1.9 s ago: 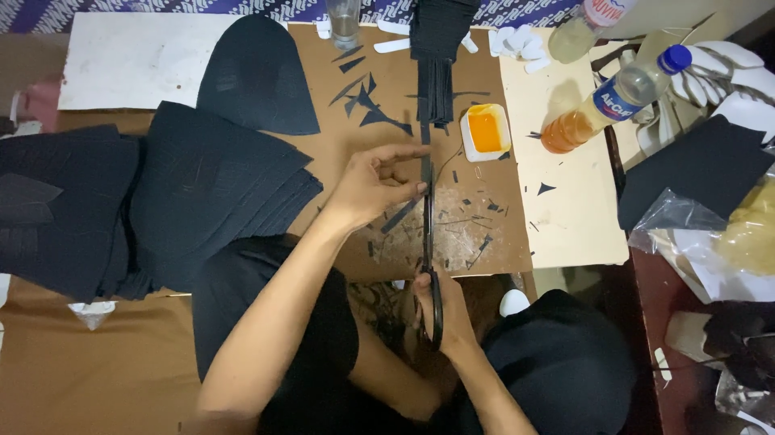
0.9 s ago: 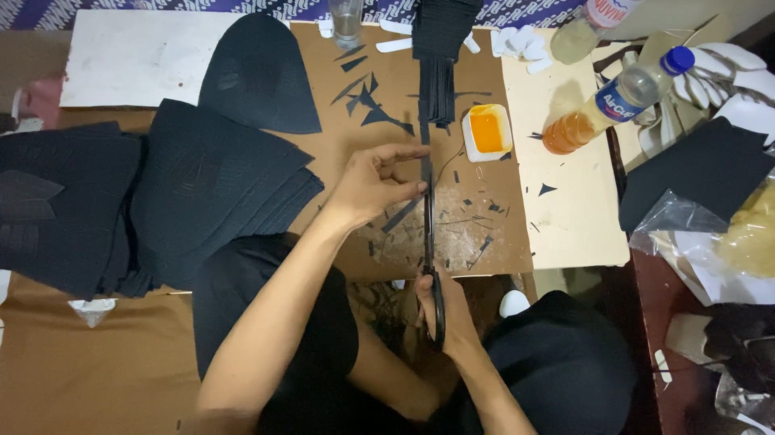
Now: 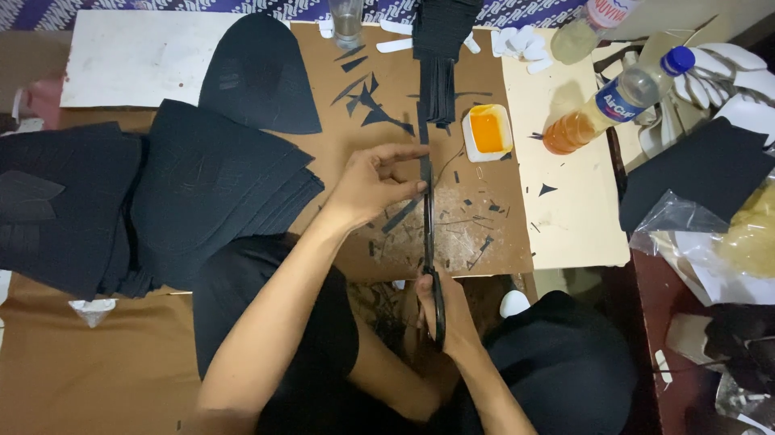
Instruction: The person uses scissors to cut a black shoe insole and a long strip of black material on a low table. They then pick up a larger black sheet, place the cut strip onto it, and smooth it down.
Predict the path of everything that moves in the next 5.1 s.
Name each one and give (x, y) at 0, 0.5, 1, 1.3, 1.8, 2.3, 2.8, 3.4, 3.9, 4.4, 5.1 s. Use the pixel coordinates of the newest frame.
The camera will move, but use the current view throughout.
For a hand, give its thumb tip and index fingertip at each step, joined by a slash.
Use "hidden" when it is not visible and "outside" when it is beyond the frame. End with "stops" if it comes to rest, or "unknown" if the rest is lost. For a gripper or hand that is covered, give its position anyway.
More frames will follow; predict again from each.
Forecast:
narrow black strip: (425, 155) (426, 155) (426, 154) (427, 156) (425, 157) (428, 161) (425, 164) (428, 172) (424, 178) (428, 184) (426, 187)
left hand: (425, 188)/(427, 152) (425, 187)/(428, 151) (425, 180)/(429, 144) (427, 183)/(431, 146) (427, 184)/(429, 142) (428, 184)/(430, 139) (427, 185)/(428, 136) (428, 183)/(428, 138) (424, 177)/(424, 135) (428, 181)/(426, 139) (426, 177)/(424, 141)

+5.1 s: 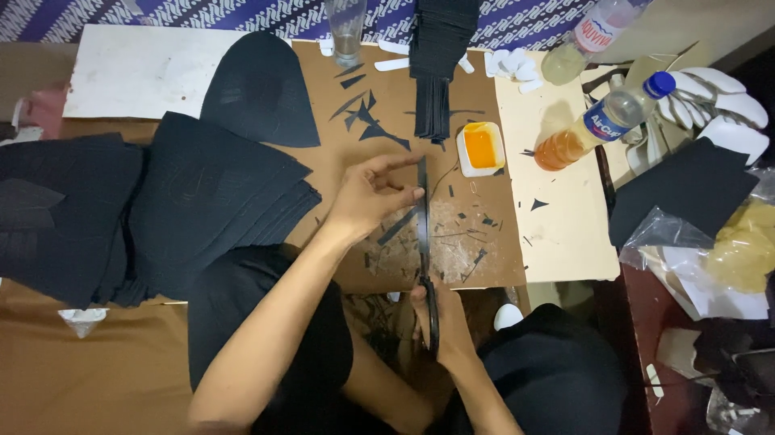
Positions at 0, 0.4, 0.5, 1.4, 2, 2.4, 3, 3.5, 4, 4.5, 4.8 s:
black scissors: (426, 266) (429, 265) (429, 264) (433, 263) (435, 262) (483, 244) (517, 229) (522, 236) (521, 230) (524, 235) (497, 293)
narrow black strip: (421, 201) (426, 209) (426, 209) (430, 214) (433, 217) (427, 211) (406, 212) (424, 236) (424, 203) (420, 206) (433, 212)
left hand: (421, 191)/(419, 156) (425, 197)/(425, 160) (425, 198)/(425, 160) (429, 204)/(431, 165) (432, 207)/(432, 167) (429, 203)/(422, 157) (411, 185)/(411, 187) (429, 205)/(427, 208) (419, 214)/(424, 203) (408, 213)/(412, 206) (425, 213)/(424, 214)
right hand: (412, 287)/(416, 303) (416, 282)/(418, 295) (415, 281)/(419, 295) (422, 270)/(425, 293) (423, 273)/(430, 300) (464, 253)/(468, 257) (502, 248)/(535, 240) (431, 250)/(436, 239) (485, 243)/(506, 242) (511, 262)/(528, 256) (470, 301)/(487, 287)

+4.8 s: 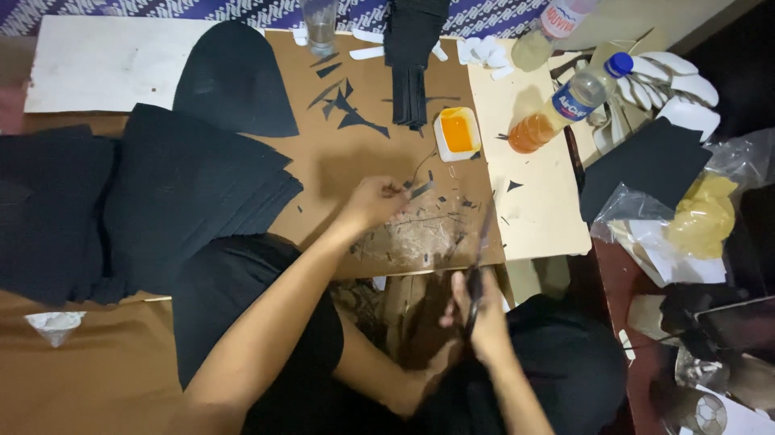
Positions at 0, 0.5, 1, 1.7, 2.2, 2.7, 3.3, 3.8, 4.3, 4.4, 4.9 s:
black scissors: (478, 263) (429, 270) (430, 267) (477, 231) (497, 206) (430, 271) (433, 264) (435, 264) (493, 215) (494, 207) (498, 209)
narrow black strip: (414, 192) (418, 203) (418, 203) (417, 220) (434, 224) (424, 197) (427, 202) (421, 205) (435, 234) stops
left hand: (406, 194)/(405, 195) (420, 198)/(417, 206) (422, 199)/(420, 206) (409, 216)/(415, 212) (424, 224)/(424, 222) (415, 198)/(416, 203) (422, 202)/(418, 210) (423, 206)/(420, 212) (427, 230)/(430, 226) stops
right hand: (454, 275)/(469, 262) (421, 284)/(423, 303) (421, 284)/(418, 295) (447, 246)/(453, 258) (458, 218)/(470, 229) (421, 292)/(420, 305) (422, 288)/(424, 303) (423, 288)/(423, 301) (440, 237)/(460, 240) (439, 231)/(461, 231) (447, 225)/(469, 230)

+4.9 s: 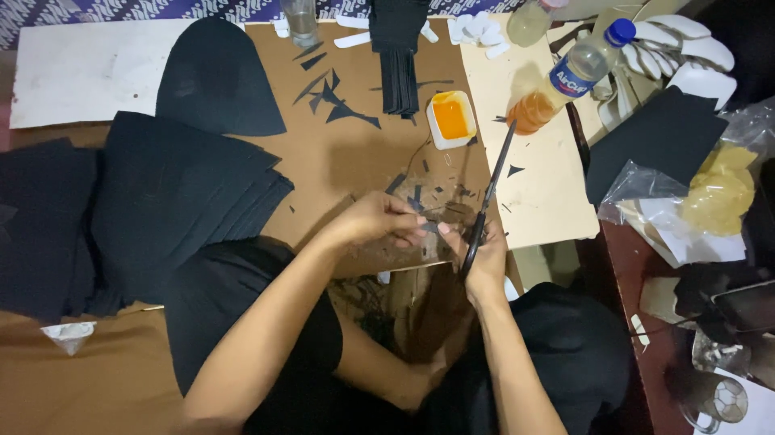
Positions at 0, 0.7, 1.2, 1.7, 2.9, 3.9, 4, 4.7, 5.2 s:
black scissors: (487, 203) (412, 272) (412, 266) (417, 263) (511, 227) stops
narrow black strip: (431, 226) (410, 189) (412, 193) (412, 193) (416, 202) (452, 199) (450, 199) (452, 203) (527, 149)
rounded black sheet with leaf emblem: (218, 81) (218, 81) (218, 81) (218, 81) (218, 81) (226, 84) (229, 81) (379, 185) (457, 160)
left hand: (426, 223)/(426, 222) (403, 189)/(405, 194) (407, 193)/(406, 198) (409, 193)/(407, 197) (413, 207)/(414, 199) (197, 80)/(161, 69) (198, 83)/(165, 72) (318, 225)/(333, 189) (321, 121)/(389, 120)
right hand: (441, 219)/(464, 223) (410, 288)/(413, 304) (408, 282)/(407, 292) (414, 281)/(410, 290) (422, 206)/(432, 197) (458, 208)/(462, 195) (456, 208)/(460, 193) (444, 207)/(447, 196) (536, 155)/(551, 152)

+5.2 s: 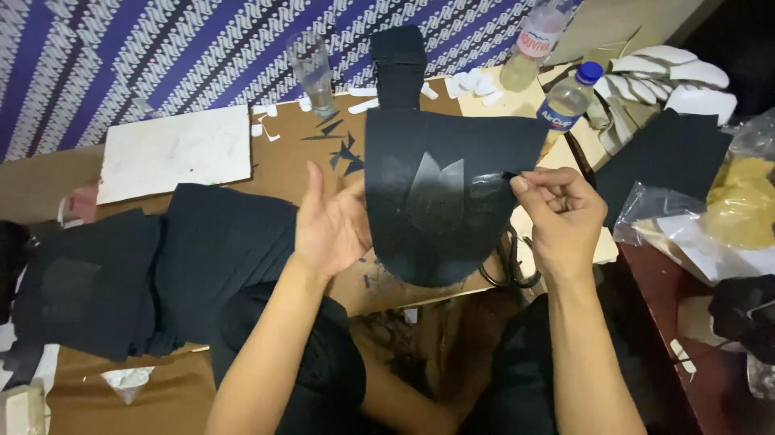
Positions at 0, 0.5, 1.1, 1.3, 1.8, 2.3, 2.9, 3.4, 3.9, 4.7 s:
narrow black strip: (510, 176) (479, 199) (484, 209) (470, 233) (446, 243) (441, 245) (438, 244) (442, 246) hidden hidden
rounded black sheet with leaf emblem: (443, 191) (414, 204) (396, 210) (396, 205) (400, 206) (400, 207) (399, 208) (398, 209) (403, 210) (283, 149)
left hand: (333, 171)/(388, 165) (364, 190)/(390, 186) (384, 223)/(392, 190) (380, 219)/(390, 191) (374, 218)/(389, 199) (373, 219)/(388, 201) (374, 225)/(385, 195) (374, 227)/(388, 208) (378, 228)/(390, 200) (257, 174)/(260, 146)
right hand: (518, 181)/(531, 177) (485, 200)/(496, 195) (488, 209)/(494, 205) (475, 234)/(480, 222) (452, 246)/(458, 239) (449, 248)/(456, 242) (445, 247)/(452, 245) (457, 247)/(487, 227) (432, 251)/(448, 224) (451, 221)/(450, 209)

